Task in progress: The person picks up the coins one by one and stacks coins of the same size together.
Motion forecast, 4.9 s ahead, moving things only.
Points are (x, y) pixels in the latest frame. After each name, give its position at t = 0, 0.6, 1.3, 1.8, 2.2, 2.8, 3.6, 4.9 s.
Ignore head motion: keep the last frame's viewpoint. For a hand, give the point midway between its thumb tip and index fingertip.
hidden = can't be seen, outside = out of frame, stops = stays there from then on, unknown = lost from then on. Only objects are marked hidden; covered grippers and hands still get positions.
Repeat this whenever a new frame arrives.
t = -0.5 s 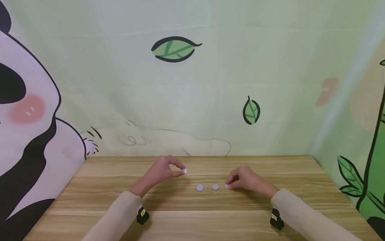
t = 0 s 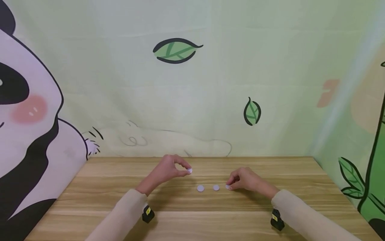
small silver coin: (190, 171) (194, 171) (196, 171) (201, 173) (207, 176) (223, 179) (226, 184) hidden
left hand: (189, 168) (192, 168) (195, 168) (199, 170) (205, 172) (218, 175) (221, 179) unknown

